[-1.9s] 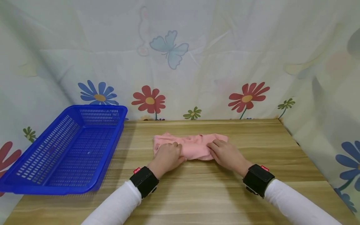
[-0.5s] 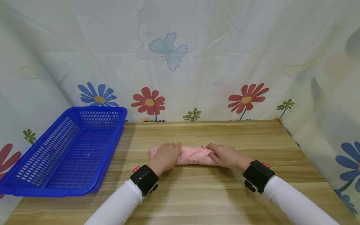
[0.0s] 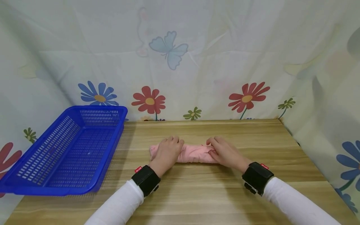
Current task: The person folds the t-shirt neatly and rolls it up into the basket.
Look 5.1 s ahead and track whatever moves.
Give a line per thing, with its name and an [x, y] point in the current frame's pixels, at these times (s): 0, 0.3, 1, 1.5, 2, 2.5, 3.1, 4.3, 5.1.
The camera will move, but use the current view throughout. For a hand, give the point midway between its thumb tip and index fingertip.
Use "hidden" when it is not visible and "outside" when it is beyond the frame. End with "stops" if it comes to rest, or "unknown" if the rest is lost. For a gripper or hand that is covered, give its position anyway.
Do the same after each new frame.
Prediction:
left hand: [182, 144] [180, 147] [185, 151] [186, 155] [188, 156] [190, 154] [189, 153] [189, 153] [186, 148]
right hand: [210, 147] [209, 146] [208, 150] [208, 150] [207, 151] [206, 153] [205, 152] [205, 152] [203, 147]

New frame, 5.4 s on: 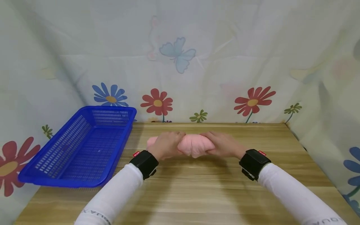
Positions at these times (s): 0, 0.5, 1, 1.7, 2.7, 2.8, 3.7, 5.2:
pink t-shirt: [187, 145] [178, 139] [160, 133] [142, 130] [111, 121] [107, 121] [91, 131] [108, 137]
left hand: [188, 144] [176, 140] [161, 134] [141, 133] [109, 125] [106, 125] [91, 136] [108, 140]
right hand: [205, 144] [195, 136] [179, 131] [172, 126] [180, 128] [181, 128] [184, 130] [190, 132]

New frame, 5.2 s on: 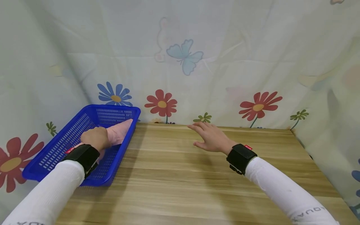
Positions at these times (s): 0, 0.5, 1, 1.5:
pink t-shirt: [111, 136] [114, 142] [115, 145] [114, 147]
left hand: [111, 140] [114, 141] [116, 147] [117, 146]

